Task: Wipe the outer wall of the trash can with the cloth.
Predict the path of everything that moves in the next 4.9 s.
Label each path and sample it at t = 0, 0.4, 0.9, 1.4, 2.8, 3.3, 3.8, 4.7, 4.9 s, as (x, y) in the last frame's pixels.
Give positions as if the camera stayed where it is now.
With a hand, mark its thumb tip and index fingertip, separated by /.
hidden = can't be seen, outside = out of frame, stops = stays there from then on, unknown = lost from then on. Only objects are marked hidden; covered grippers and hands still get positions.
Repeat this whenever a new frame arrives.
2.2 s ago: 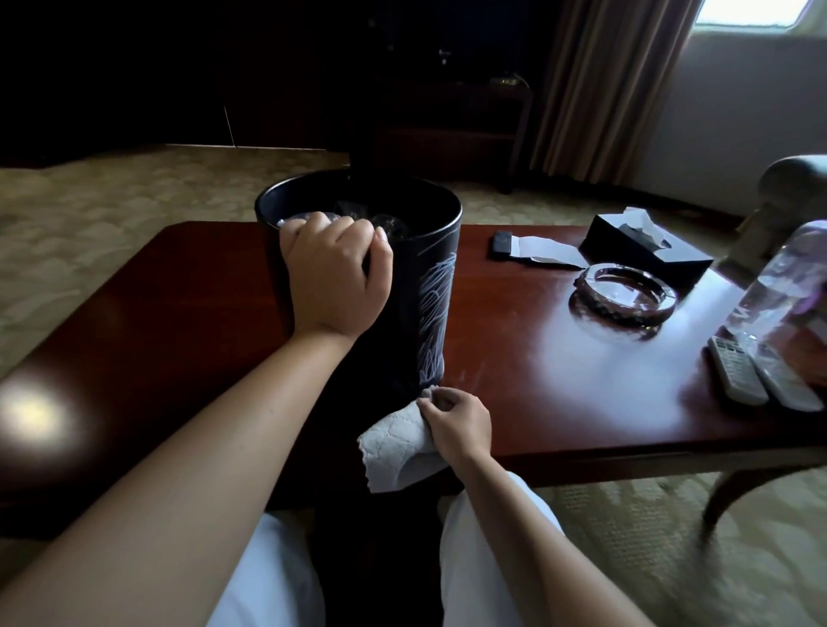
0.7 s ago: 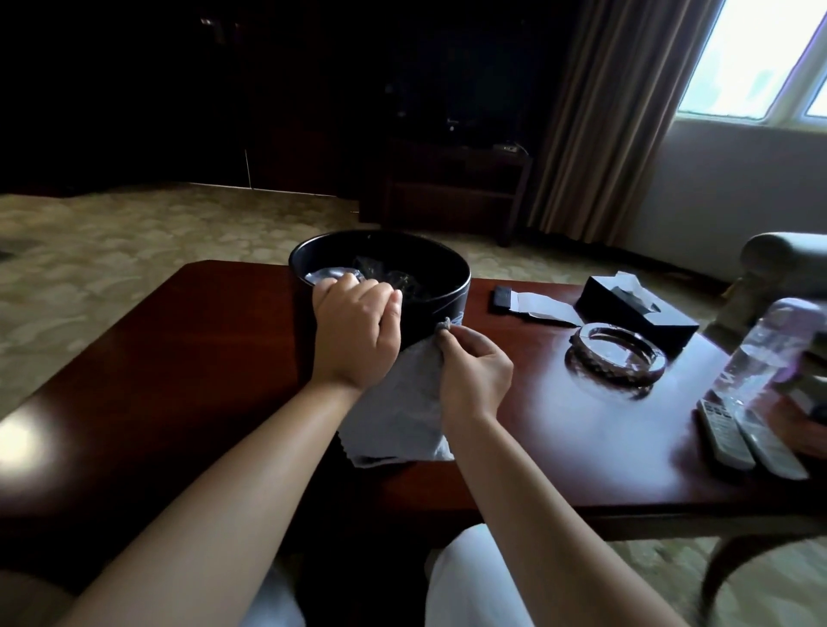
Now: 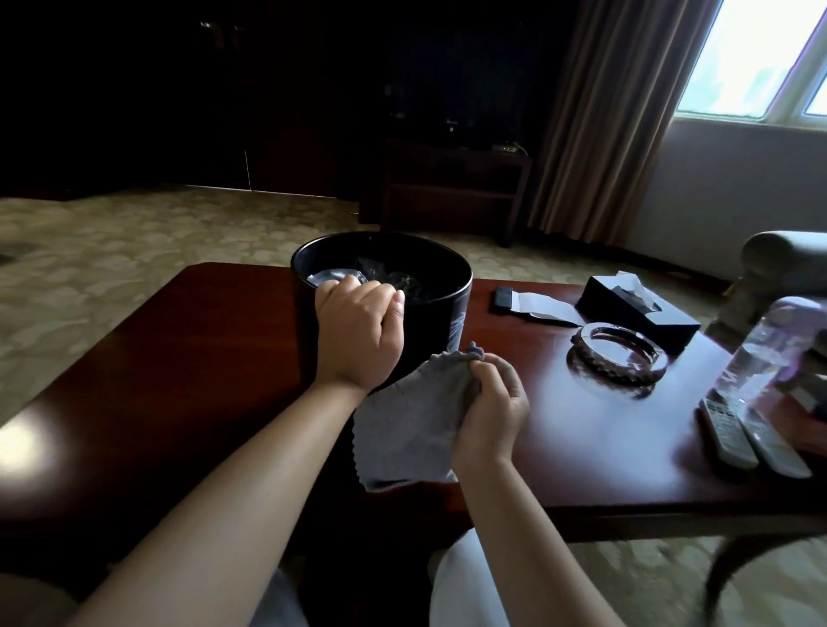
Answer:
black round trash can: (381, 332) (381, 333) (382, 338) (385, 342) (375, 348) (375, 345) stops
gray cloth with scalloped edges: (411, 423) (412, 395) (399, 460) (395, 492) (355, 509) (381, 492) (376, 513) (375, 511) (375, 505)
right hand: (472, 366)/(474, 358) (466, 321)/(472, 317) (446, 378)/(448, 370) (439, 437)/(435, 427) (400, 458)/(415, 441) (425, 442)/(431, 422) (419, 453)/(433, 423) (419, 445)/(433, 428) (424, 436)/(432, 418)

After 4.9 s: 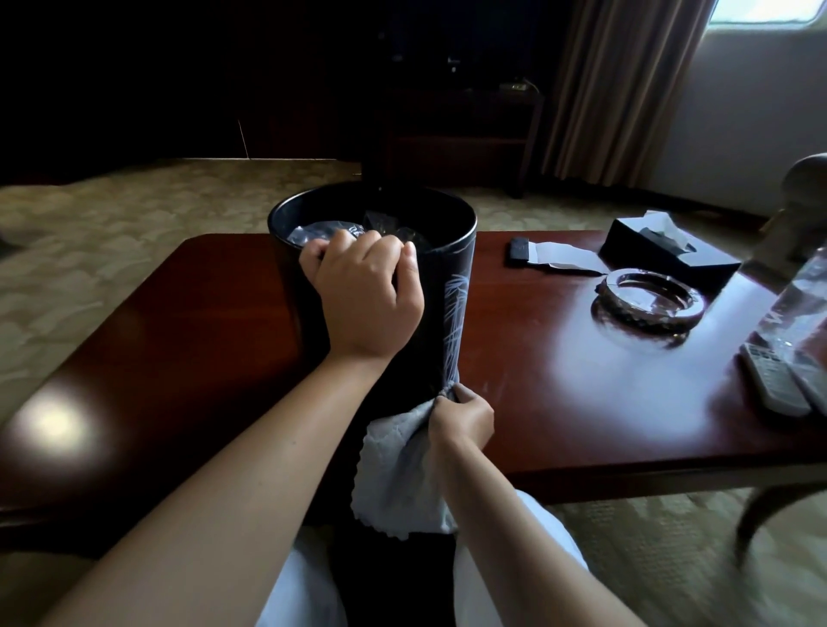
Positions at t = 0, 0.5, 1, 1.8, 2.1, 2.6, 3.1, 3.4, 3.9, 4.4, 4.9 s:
black round trash can: (376, 301) (376, 299) (377, 296) (382, 299) (381, 298) (385, 301) (383, 300) (382, 302) (392, 302) stops
gray cloth with scalloped edges: (395, 472) (399, 424) (415, 362) (389, 468) (400, 455) (403, 490) (386, 497) (385, 500) (403, 487) (413, 488) (413, 480)
left hand: (398, 239)/(392, 275) (395, 242)/(390, 280) (395, 244)/(390, 279) (377, 234)/(376, 277) (383, 236)/(376, 281) (382, 237)/(371, 283) (360, 230)/(349, 275) (411, 239)/(405, 257) (420, 232)/(404, 274) stops
right hand: (443, 399)/(450, 381) (452, 323)/(453, 305) (452, 235)/(456, 223) (443, 408)/(446, 390) (456, 394)/(453, 378) (454, 405)/(450, 397) (418, 421)/(413, 425) (420, 421)/(415, 429) (457, 407)/(454, 400) (453, 406)/(448, 403) (462, 393)/(459, 391)

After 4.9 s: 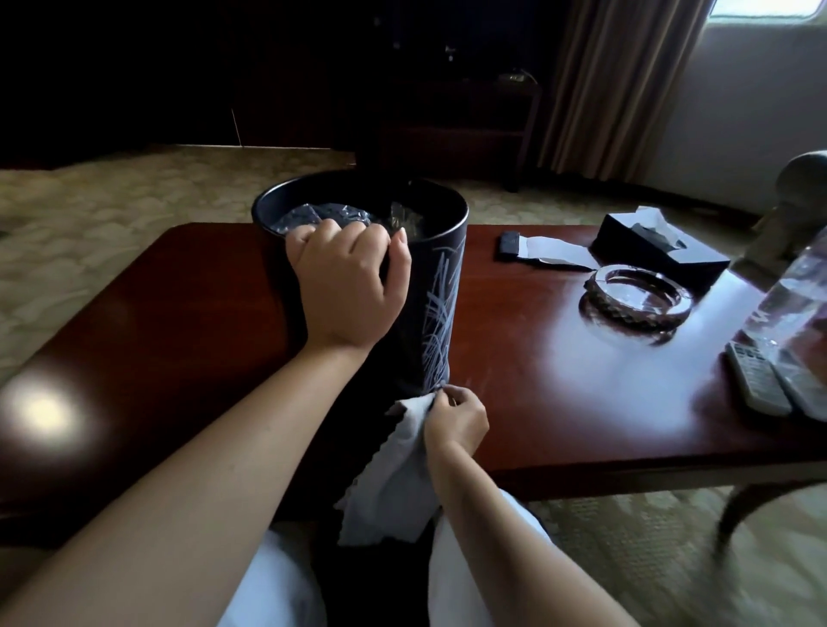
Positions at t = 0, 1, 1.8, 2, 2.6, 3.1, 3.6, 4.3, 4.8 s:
gray cloth with scalloped edges: (392, 476) (385, 476) (392, 475) (395, 467) (400, 467) (388, 426) (402, 382) (406, 378) (407, 347)
right hand: (444, 389)/(441, 387) (426, 386)/(427, 380) (426, 387)/(427, 381) (429, 379)/(430, 376) (433, 376)/(431, 371) (429, 319)/(428, 318) (438, 278)/(437, 275) (450, 286)/(444, 284) (450, 227)/(445, 229)

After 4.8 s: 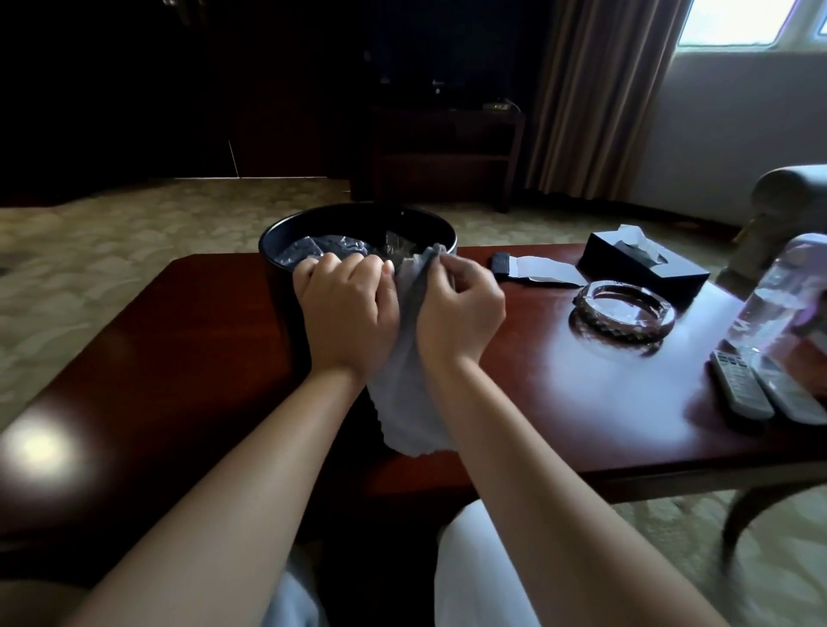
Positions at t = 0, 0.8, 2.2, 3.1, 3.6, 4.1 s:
gray cloth with scalloped edges: (404, 366) (391, 460) (376, 482) (397, 480) (395, 493) (369, 490)
left hand: (380, 260)/(375, 290) (403, 260)/(376, 286) (388, 253)/(375, 284) stops
right hand: (440, 256)/(435, 257) (433, 393)/(431, 391) (406, 425)/(402, 420) (418, 420)/(416, 418) (403, 438)/(396, 430) (392, 440)/(388, 437)

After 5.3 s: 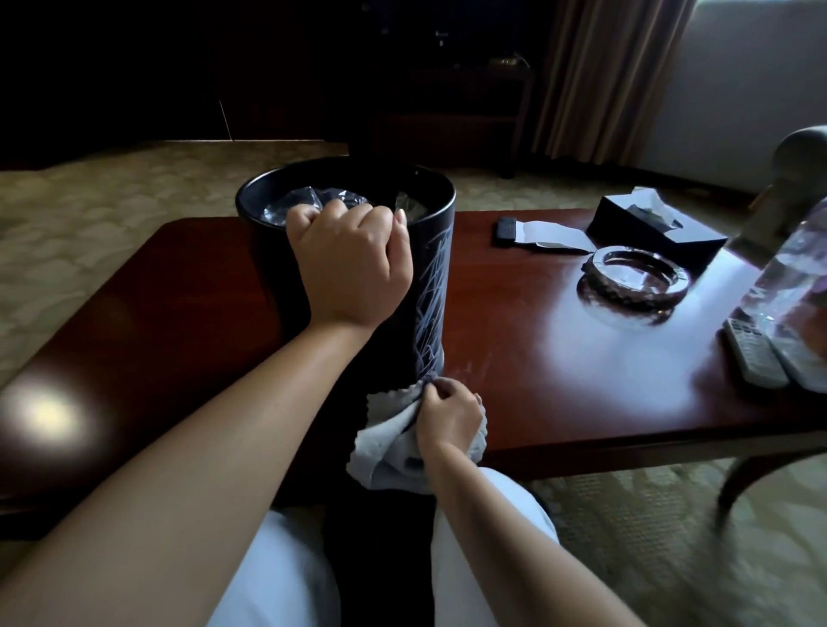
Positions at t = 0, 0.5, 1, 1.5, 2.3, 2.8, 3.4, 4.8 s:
gray cloth with scalloped edges: (395, 442) (386, 434) (392, 437) (388, 422) (390, 414) (389, 410) (398, 407) (402, 354)
right hand: (437, 378)/(434, 373) (427, 363)/(423, 359) (425, 374)/(421, 369) (426, 341)/(424, 337) (430, 328)/(425, 326) (425, 317)/(422, 314) (427, 321)/(422, 317) (441, 229)/(434, 229)

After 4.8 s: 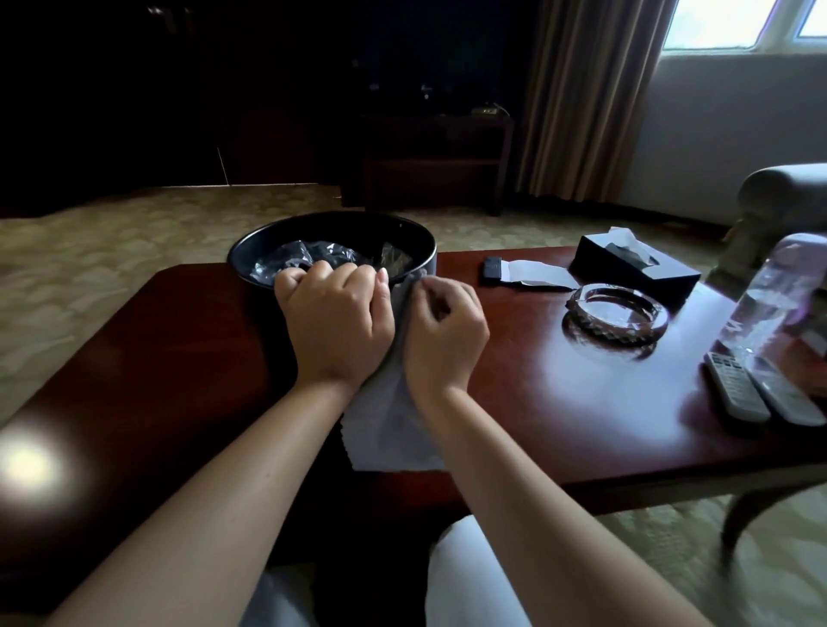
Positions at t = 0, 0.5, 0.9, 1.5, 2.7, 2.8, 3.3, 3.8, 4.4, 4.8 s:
gray cloth with scalloped edges: (388, 403) (385, 406) (374, 487) (379, 504) (371, 514) (371, 513) (385, 514) stops
left hand: (371, 266)/(364, 303) (371, 265)/(365, 300) (370, 266)/(364, 301) (374, 269)/(364, 304) (381, 269)/(377, 291) (385, 270)/(379, 287) (383, 269)/(373, 285) (381, 273)/(371, 288) (348, 276)/(354, 305) (346, 278)/(357, 301)
right hand: (422, 282)/(416, 282) (422, 290)/(417, 291) (417, 403)/(412, 402) (412, 427)/(409, 425) (397, 446)/(391, 438) (399, 442)/(394, 435) (410, 439)/(405, 433) (407, 441)/(402, 438) (404, 442)/(398, 439) (410, 438)/(406, 433)

